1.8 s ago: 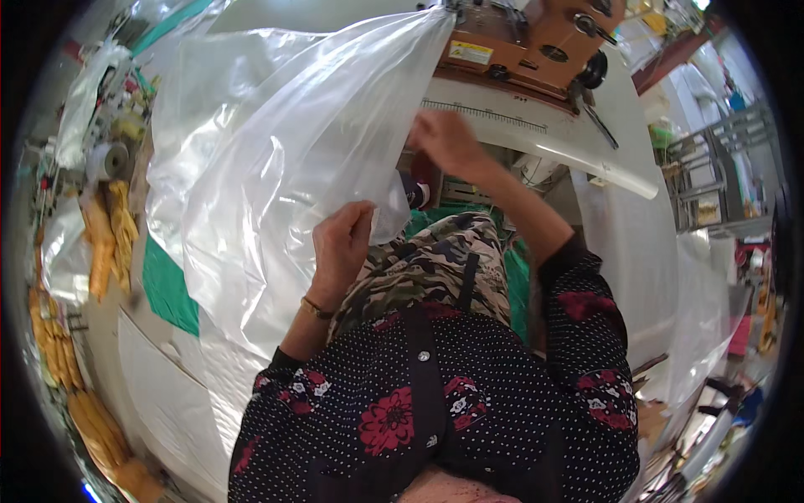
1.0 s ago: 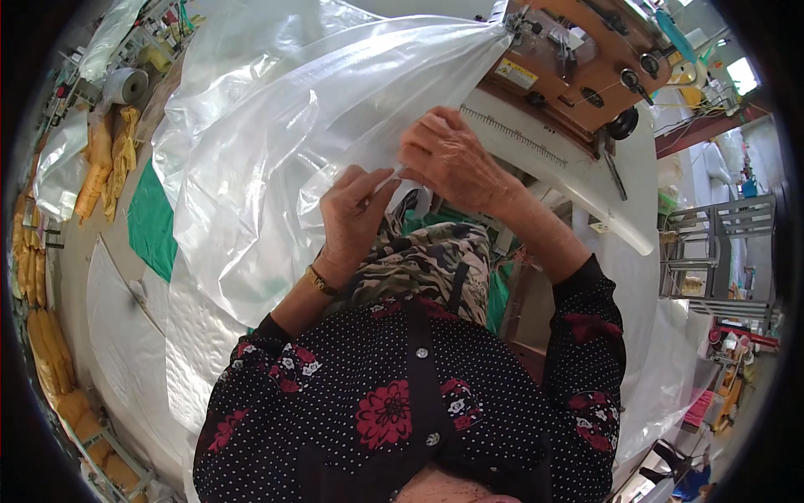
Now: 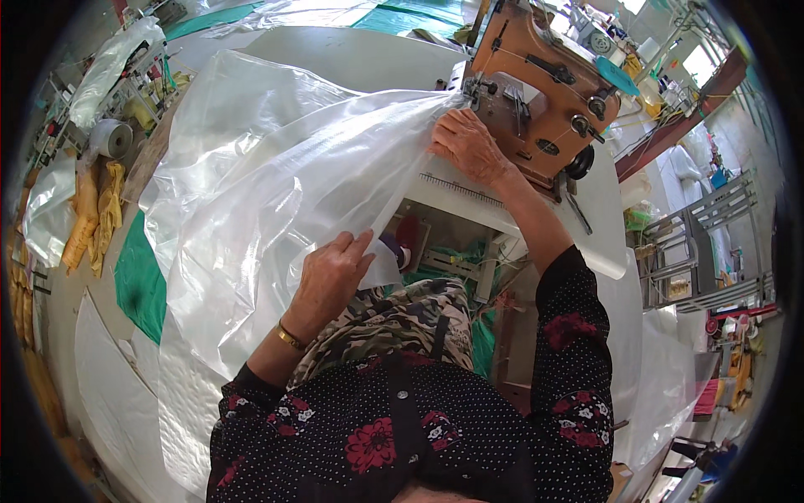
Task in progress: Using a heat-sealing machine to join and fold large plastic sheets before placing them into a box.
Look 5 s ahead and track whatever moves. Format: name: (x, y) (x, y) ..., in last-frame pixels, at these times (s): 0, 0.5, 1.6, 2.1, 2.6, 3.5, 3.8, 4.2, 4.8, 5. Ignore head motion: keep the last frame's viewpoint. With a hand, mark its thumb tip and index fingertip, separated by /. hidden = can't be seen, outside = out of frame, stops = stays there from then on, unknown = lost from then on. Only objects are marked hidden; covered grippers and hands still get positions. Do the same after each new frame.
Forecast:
large translucent plastic sheet: (276, 195) (274, 192) (336, 168) (351, 145) (333, 147) (317, 175) (321, 175) (322, 177) (311, 168) (319, 191)
left hand: (357, 253)/(367, 232) (350, 237)/(359, 222) (410, 262)/(423, 248) (432, 179)/(442, 171) (416, 206)/(412, 170) (243, 296)/(246, 301) (274, 292)/(267, 300) (365, 289)/(368, 274) (360, 268)/(361, 270) (369, 274)/(368, 274)
right hand: (431, 150)/(440, 140) (433, 139)/(453, 123) (454, 135)/(459, 114) (453, 138)/(459, 113) (453, 135)/(462, 111) (341, 300)/(328, 297) (339, 349)/(337, 355) (340, 335)/(347, 323) (444, 255)/(452, 248) (415, 308)/(422, 306)

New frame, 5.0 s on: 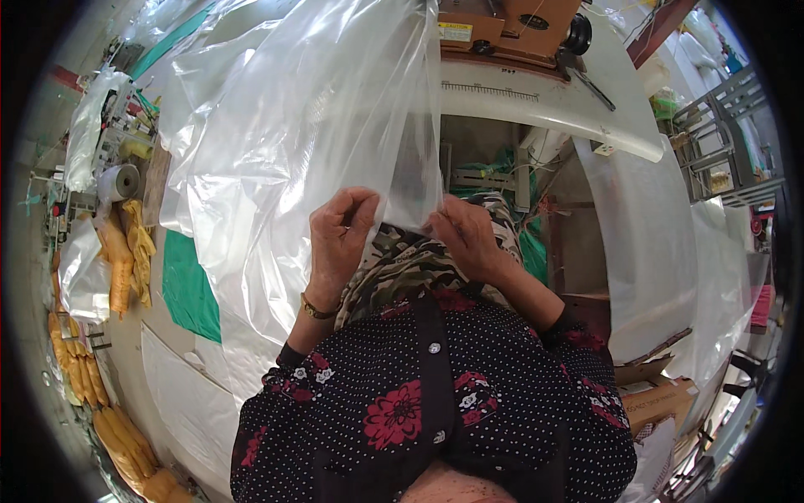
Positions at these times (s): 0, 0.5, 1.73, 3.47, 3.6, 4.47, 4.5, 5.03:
large translucent plastic sheet: (295, 132) (294, 161) (285, 145) (274, 156) (277, 150) (292, 103) (292, 102) (302, 72)
left hand: (372, 198)/(373, 199) (382, 210)/(382, 205) (369, 207)/(370, 200) (368, 190)/(369, 167) (368, 188)/(371, 171) (401, 189)/(411, 174) (402, 187)/(411, 172) (419, 84)/(420, 85)
right hand: (433, 224)/(442, 220) (380, 267)/(392, 262) (357, 175)/(356, 173) (383, 156)/(394, 130) (391, 138)/(405, 109) (411, 49)/(424, 27) (411, 48)/(424, 27) (419, 35)/(421, 24)

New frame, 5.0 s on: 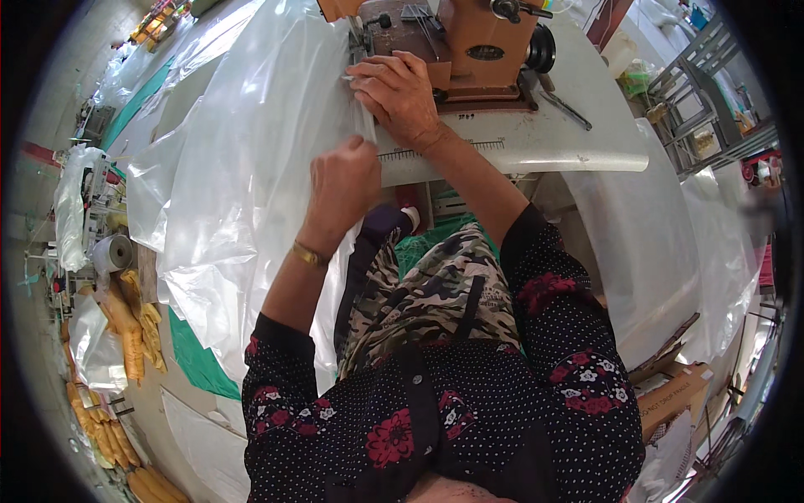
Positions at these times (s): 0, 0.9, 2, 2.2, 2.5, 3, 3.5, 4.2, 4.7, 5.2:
large translucent plastic sheet: (245, 176) (254, 204) (253, 245) (250, 272) (248, 286) (247, 294) (260, 250) (320, 216) (305, 235) (302, 246)
left hand: (369, 158)/(371, 159) (329, 286)/(332, 289) (205, 321)/(213, 324) (201, 322)/(208, 322) (164, 310)/(169, 307) (164, 297)/(166, 290) (295, 301)/(284, 280) (265, 228)/(273, 220) (268, 211)/(263, 209) (254, 203)/(255, 204)
right hand: (359, 98)/(357, 86) (387, 189)/(396, 156) (306, 322)/(300, 334) (314, 234)/(293, 233) (272, 159)/(238, 151) (249, 235)/(252, 258) (289, 327)/(293, 316) (298, 352)/(299, 327) (393, 215)/(414, 206) (372, 154)/(377, 164)

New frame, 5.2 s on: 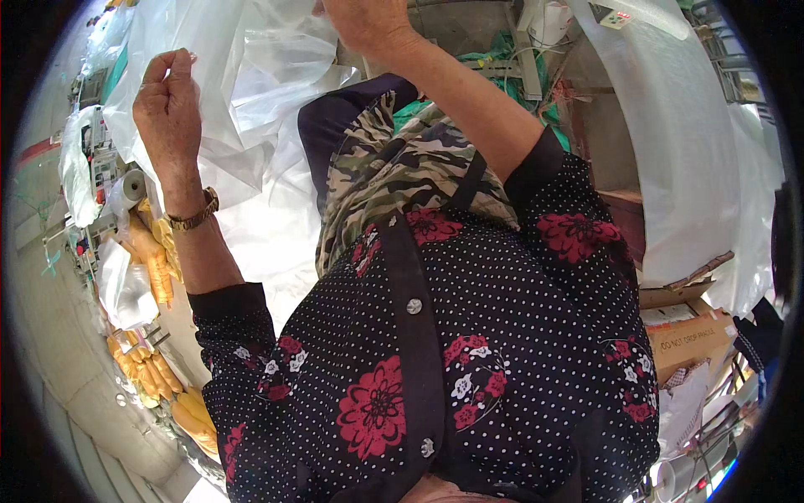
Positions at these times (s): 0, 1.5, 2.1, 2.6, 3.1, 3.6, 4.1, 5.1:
large translucent plastic sheet: (245, 88) (161, 108) (152, 79) (182, 69) (200, 109) (210, 117) (208, 131) (207, 141)
left hand: (186, 57)/(193, 61) (245, 38)/(267, 9) (226, 12)/(231, 20) (299, 31)/(290, 38) (330, 27)/(332, 33) (329, 41)/(331, 45) (328, 32)/(297, 14) (302, 25)/outside
right hand: outside (285, 24)/(272, 12) outside (225, 116)/(222, 100) (339, 16)/(328, 8) (342, 4)/(323, 9) (337, 12)/(327, 14) outside

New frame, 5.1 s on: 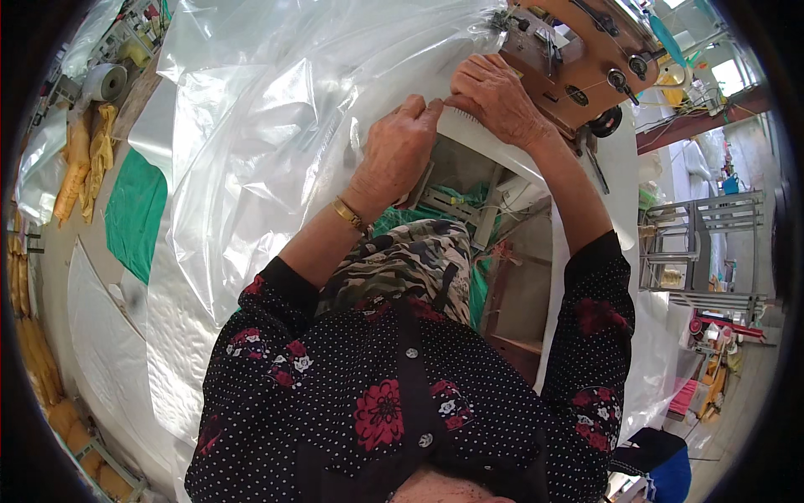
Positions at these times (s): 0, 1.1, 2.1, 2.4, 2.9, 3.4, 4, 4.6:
large translucent plastic sheet: (283, 132) (298, 102) (340, 40) (338, 33) (328, 51) (332, 43) (325, 40) (314, 37)
left hand: (432, 125)/(442, 101) (435, 149)/(446, 130) (444, 102)/(459, 92) (465, 79)/(471, 72) (457, 98)/(456, 91) (461, 76)/(460, 75) (464, 69)/(466, 64) (452, 35)/(458, 32)
right hand: (450, 101)/(462, 91) (478, 52)/(497, 45) (483, 66)/(492, 43) (486, 64)/(493, 41) (487, 66)/(492, 45) stops

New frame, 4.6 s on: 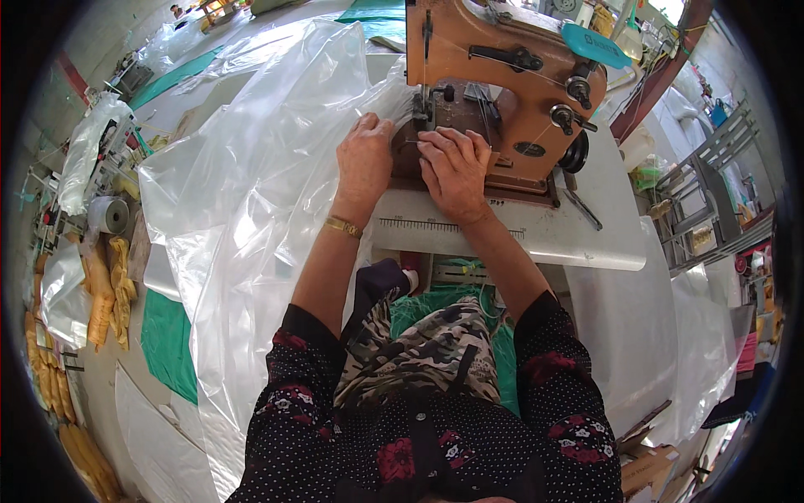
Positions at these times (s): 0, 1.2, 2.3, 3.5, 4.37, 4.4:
large translucent plastic sheet: (258, 195) (243, 207) (243, 221) (257, 238) (264, 278) (265, 281)
metal thread snips: (583, 210) (567, 192) (405, 104) (582, 216) stops
left hand: (383, 138)/(388, 132) (352, 135)/(349, 130) (355, 135)/(349, 129) (382, 180)/(378, 161) (235, 377)/(241, 355) (234, 366)/(240, 343)
right hand: (426, 161)/(422, 142) (550, 189)/(562, 185) (404, 119)/(417, 105) (410, 178)/(406, 155) (324, 157)/(345, 121) (323, 162)/(341, 125)

